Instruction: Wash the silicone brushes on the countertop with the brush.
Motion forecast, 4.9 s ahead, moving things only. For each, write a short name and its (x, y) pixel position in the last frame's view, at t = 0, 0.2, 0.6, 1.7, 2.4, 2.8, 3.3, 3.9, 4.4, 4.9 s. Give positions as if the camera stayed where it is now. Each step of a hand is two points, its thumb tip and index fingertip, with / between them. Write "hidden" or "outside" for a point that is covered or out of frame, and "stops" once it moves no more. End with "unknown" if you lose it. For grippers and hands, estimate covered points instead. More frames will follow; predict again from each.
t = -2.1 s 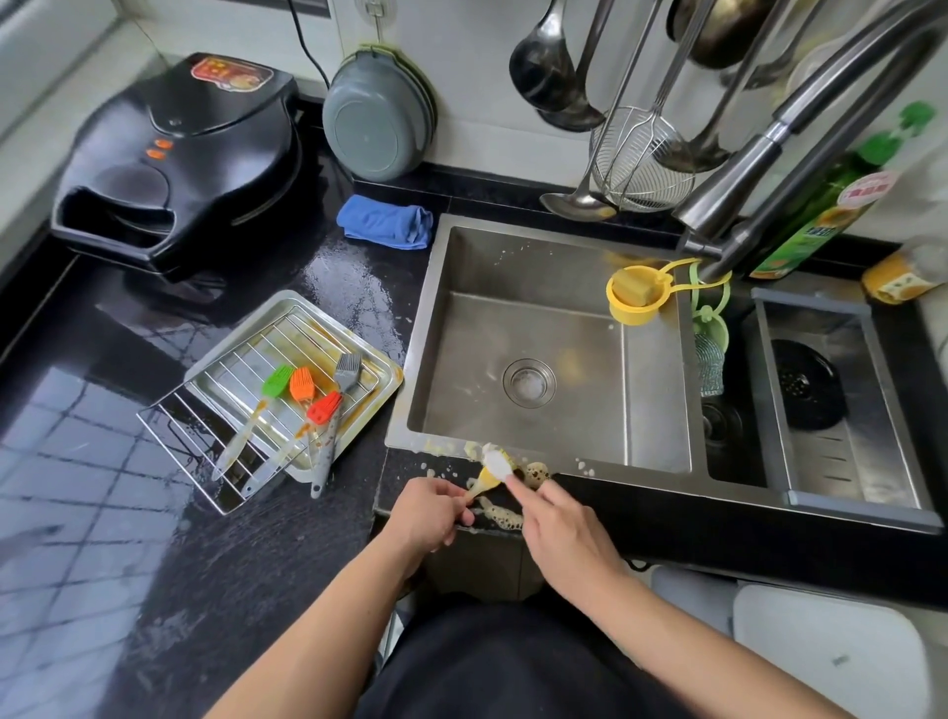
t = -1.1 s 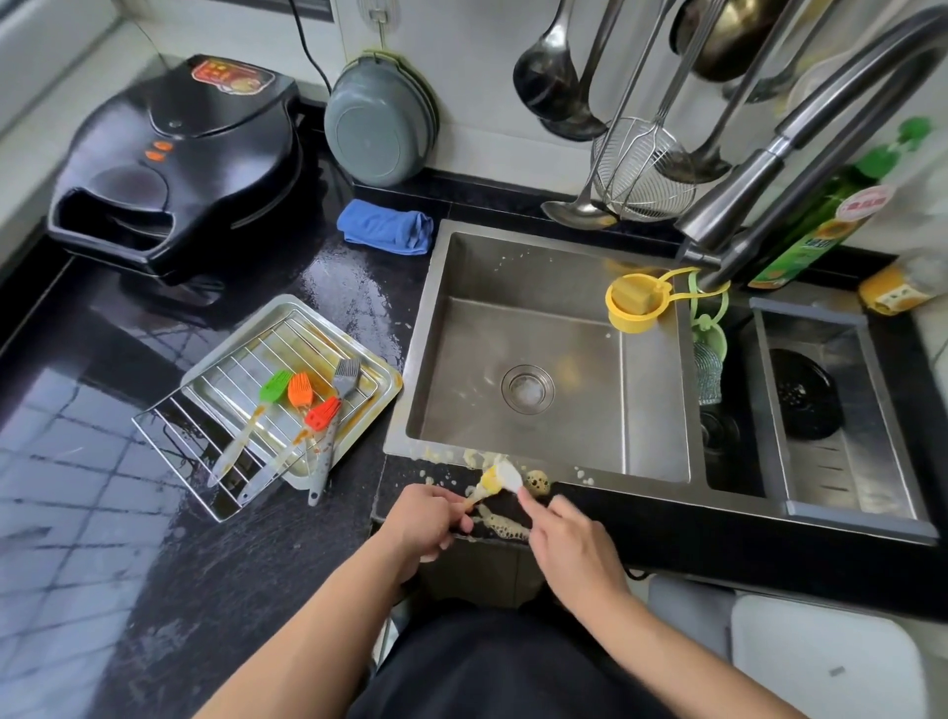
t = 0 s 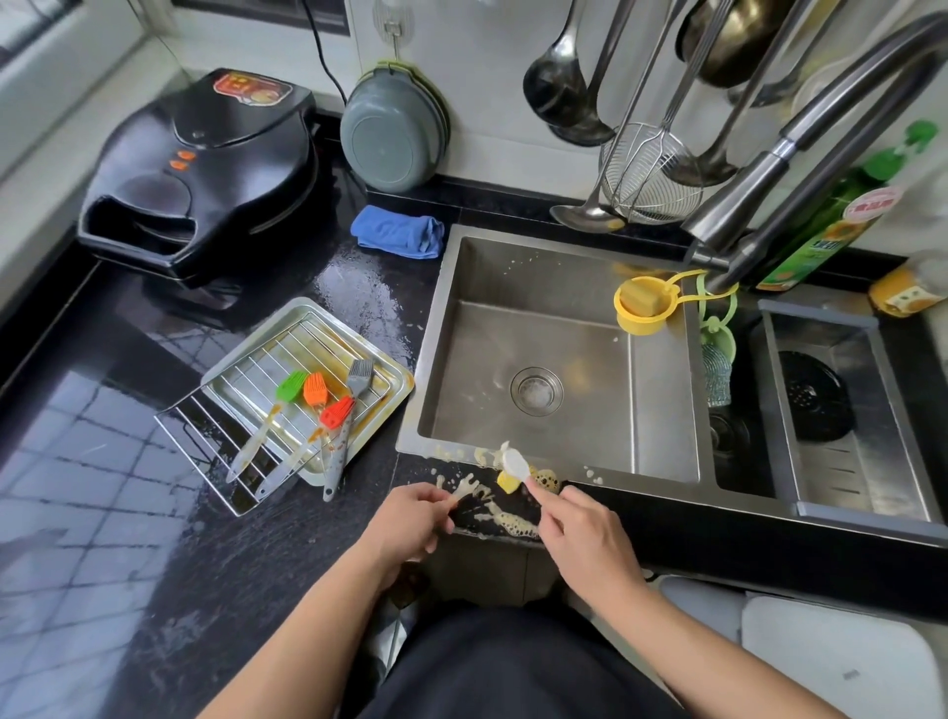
white cleaning brush: (526, 477) (485, 496) (481, 493) (435, 538) (453, 464) (433, 487) (481, 427) (550, 415) (515, 416) (475, 420)
translucent handle of the yellow brush: (456, 497) (457, 502) (455, 500) (444, 490) (432, 480) (435, 456) (433, 463) (490, 458) (458, 468) (416, 469)
metal baking tray with wire rack: (304, 393) (304, 393) (304, 393) (304, 393) (304, 393) (304, 393) (304, 393) (299, 392) (239, 381) (171, 393)
left hand: (450, 500)/(454, 510) (451, 507)/(458, 516) (449, 508)/(458, 510) (379, 453)/(452, 475) (385, 436)/(446, 451) (431, 491)/(440, 454) (426, 511)/(439, 457) (382, 417)/(386, 416) (252, 473)/(259, 472) (239, 479)/(236, 467)
right hand: (546, 516)/(527, 477) (510, 528)/(485, 496) (503, 521)/(481, 489) (472, 561)/(432, 534) (487, 490)/(454, 461) (466, 520)/(431, 492) (499, 446)/(480, 415) (530, 428)/(528, 441) (497, 430)/(496, 450) (456, 436)/(454, 449)

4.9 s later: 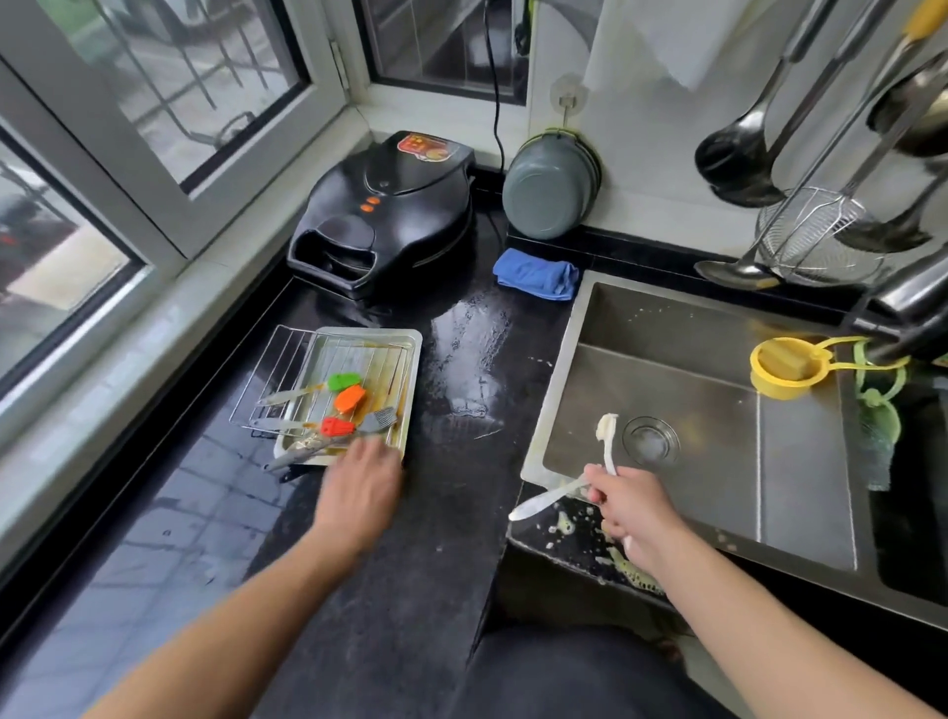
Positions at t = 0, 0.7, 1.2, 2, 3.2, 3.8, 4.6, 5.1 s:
white cleaning brush: (609, 461) (621, 462) (599, 466) (556, 483) (554, 460) (573, 426) (587, 444) (564, 443)
translucent handle of the yellow brush: (545, 500) (586, 474) (568, 476) (554, 461) (529, 464) stops
left hand: (388, 480)/(387, 469) (578, 484)/(602, 487) (557, 484)/(582, 491) (557, 516)/(573, 466) (498, 436)/(549, 438) (554, 506)/(563, 448) (510, 464)/(537, 464) (513, 467)/(524, 483)
right hand: (589, 474)/(584, 486) (641, 497)/(623, 444) (624, 503)/(599, 456) (590, 517)/(555, 473) (588, 493)/(554, 451) (598, 459)/(573, 416) (606, 466)/(592, 422) (587, 482)/(562, 438)

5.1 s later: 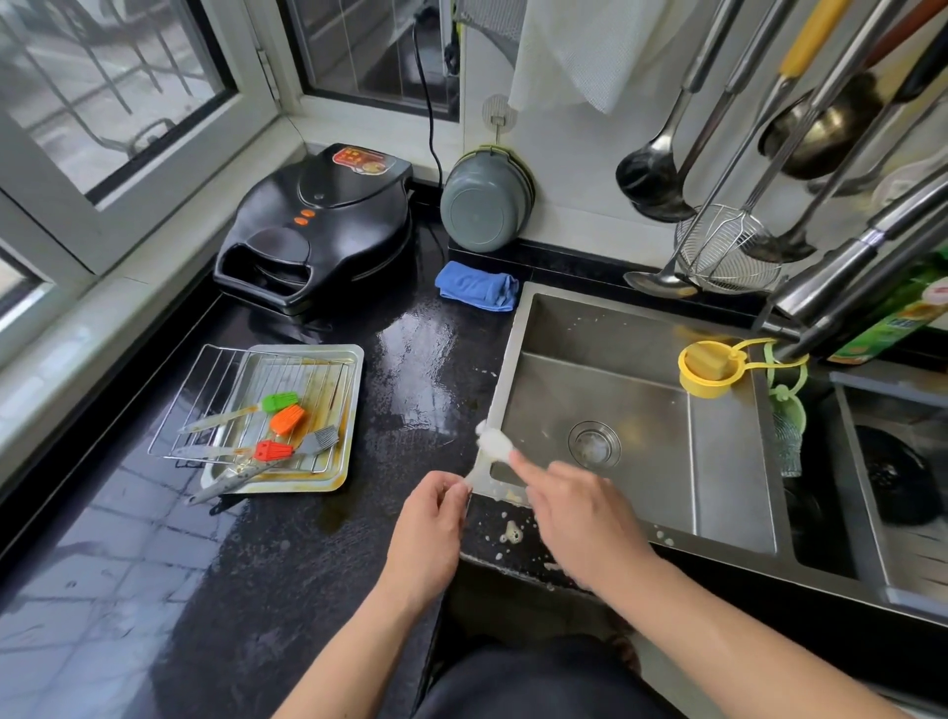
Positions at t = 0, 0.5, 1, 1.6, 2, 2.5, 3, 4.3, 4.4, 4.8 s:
white cleaning brush: (507, 452) (491, 489) (587, 522) (604, 530) (623, 522) (640, 527) (656, 529) (564, 486) (556, 488) (563, 482)
yellow silicone brush head: hidden hidden (574, 530) (574, 530) (574, 530) (574, 530) hidden (535, 489) (532, 487) (523, 494)
translucent handle of the yellow brush: (477, 470) (460, 484) (477, 513) (543, 499) (566, 499) (604, 509) (608, 523) (488, 457) (486, 454) (471, 459)
left hand: (458, 480)/(469, 495) (469, 534)/(482, 485) (460, 575)/(490, 527) (565, 531)/(559, 532) (581, 524)/(575, 529) (599, 522)/(595, 519) (568, 517)/(574, 516) (534, 491)/(546, 477) (537, 484)/(543, 474) (519, 496)/(532, 482)
right hand: (530, 490)/(505, 447) (527, 512)/(491, 479) (602, 551)/(593, 537) (635, 560)/(606, 514) (661, 567)/(628, 510) (669, 565)/(637, 515) (664, 552)/(653, 516) (583, 531)/(568, 483) (577, 538)/(559, 488) (589, 513)/(568, 468)

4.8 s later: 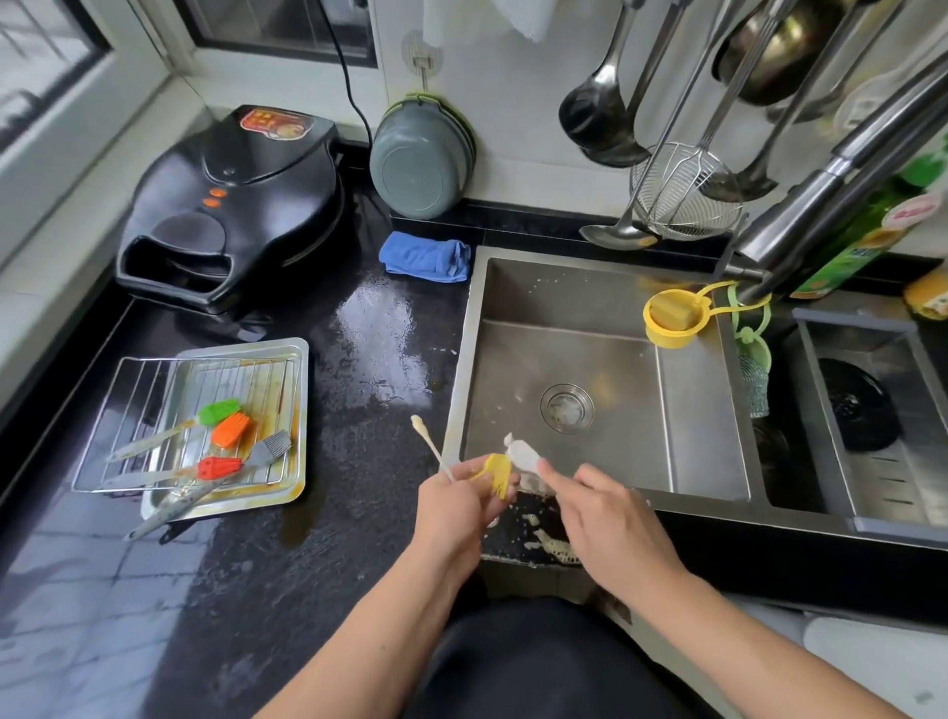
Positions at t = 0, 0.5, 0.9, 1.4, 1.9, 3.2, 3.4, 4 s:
white cleaning brush: (533, 464) (499, 470) (513, 461) (498, 467) (550, 458) (569, 436) stops
yellow silicone brush head: (498, 473) (482, 471) (480, 459) (475, 470) (491, 475) (550, 471) stops
translucent handle of the yellow brush: (436, 451) (445, 434) (431, 441) (431, 437) (450, 450) (496, 477) stops
left hand: (491, 483)/(503, 466) (484, 484)/(506, 458) (493, 482)/(507, 449) (486, 492)/(506, 455) (482, 480)/(487, 452) (474, 470)/(472, 504) stops
right hand: (563, 493)/(538, 449) (521, 487)/(493, 453) (533, 489)/(512, 448) (523, 495)/(499, 454) (526, 478)/(524, 490) (546, 471)/(551, 482) (547, 468)/(553, 481) (552, 464)/(555, 474)

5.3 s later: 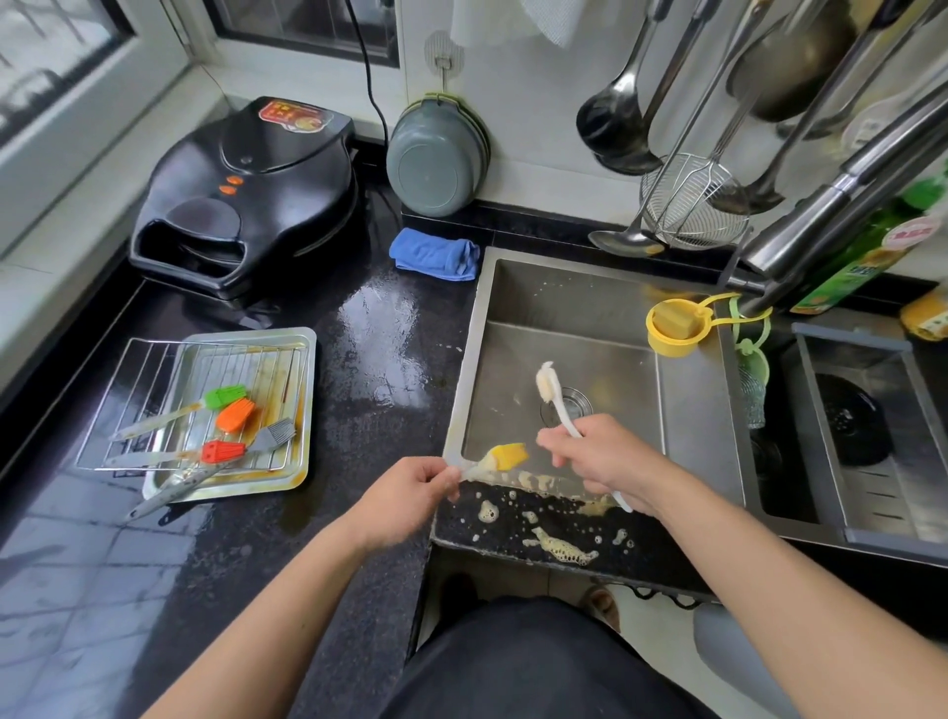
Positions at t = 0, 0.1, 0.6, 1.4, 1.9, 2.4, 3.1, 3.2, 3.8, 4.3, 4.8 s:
white cleaning brush: (570, 426) (575, 422) (530, 415) (428, 433) (450, 438) (515, 440) (513, 452) (524, 443) (513, 460) (510, 473) (511, 438)
yellow silicone brush head: (507, 457) (455, 421) (431, 346) stops
translucent handle of the yellow brush: (470, 471) (433, 449) (440, 393) stops
red silicone brush: (185, 455) (185, 455) (185, 455) (190, 454) (218, 431) (452, 488) (478, 514) (478, 509) (479, 516) (477, 505) (473, 507)
left hand: (458, 465)/(451, 502) (423, 459)/(428, 484) (414, 420)/(414, 421) (235, 467)/(227, 441) (229, 424)/(226, 431) (487, 427)/(490, 449) (501, 484)/(517, 468) (496, 484)/(514, 465) (502, 486)/(521, 468) (499, 486)/(521, 467) (500, 479)/(518, 461)
right hand: (541, 434)/(553, 459) (554, 431)/(568, 456) (512, 430)/(524, 444) (434, 457)/(443, 455) (450, 462)/(463, 463) (480, 446)/(485, 462) (552, 487)/(522, 437) (557, 481)/(528, 433) (552, 493)/(518, 448) (540, 510)/(507, 466) (541, 472)/(514, 428)

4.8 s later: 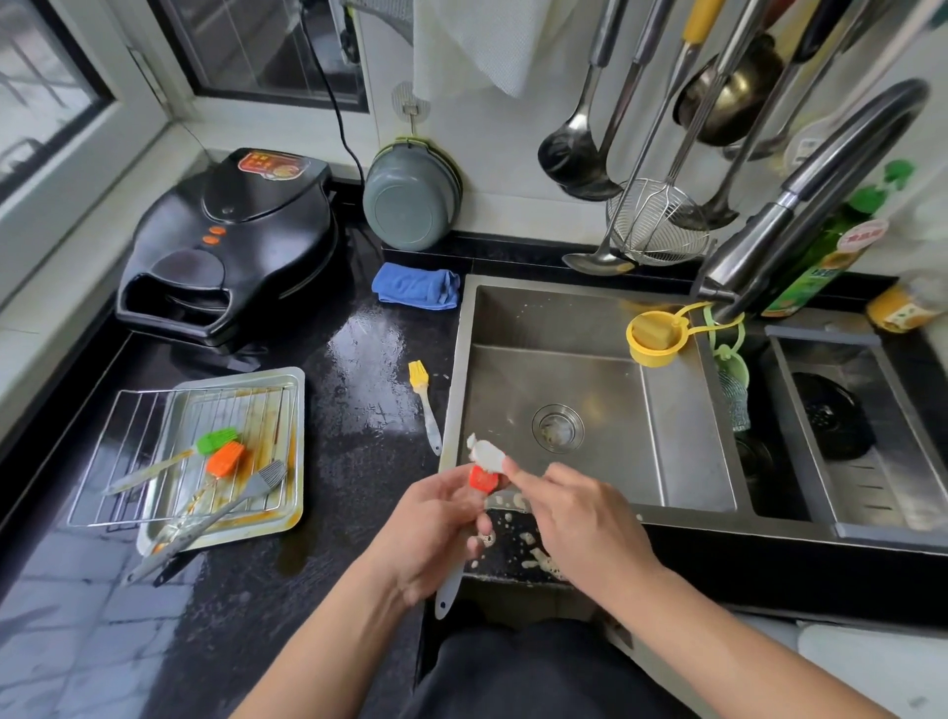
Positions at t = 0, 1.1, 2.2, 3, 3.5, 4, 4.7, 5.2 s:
white cleaning brush: (499, 463) (503, 460) (497, 466) (499, 463) (498, 469) (508, 467) (539, 463) (545, 480)
red silicone brush: (465, 535) (464, 534) (456, 537) (463, 531) (462, 535) (476, 535) (458, 520) (467, 477)
left hand: (492, 504)/(508, 485) (488, 507)/(506, 487) (477, 510)/(493, 491) (483, 514)/(502, 476) (480, 512)/(503, 482) (494, 516)/(516, 486) (463, 467)/(482, 467) (441, 452)/(458, 464)
right hand: (531, 494)/(501, 453) (531, 485)/(502, 450) (537, 494)/(502, 454) (533, 488)/(500, 452) (533, 503)/(500, 464) (535, 492)/(504, 459) (544, 482)/(532, 470) (523, 501)/(521, 524)

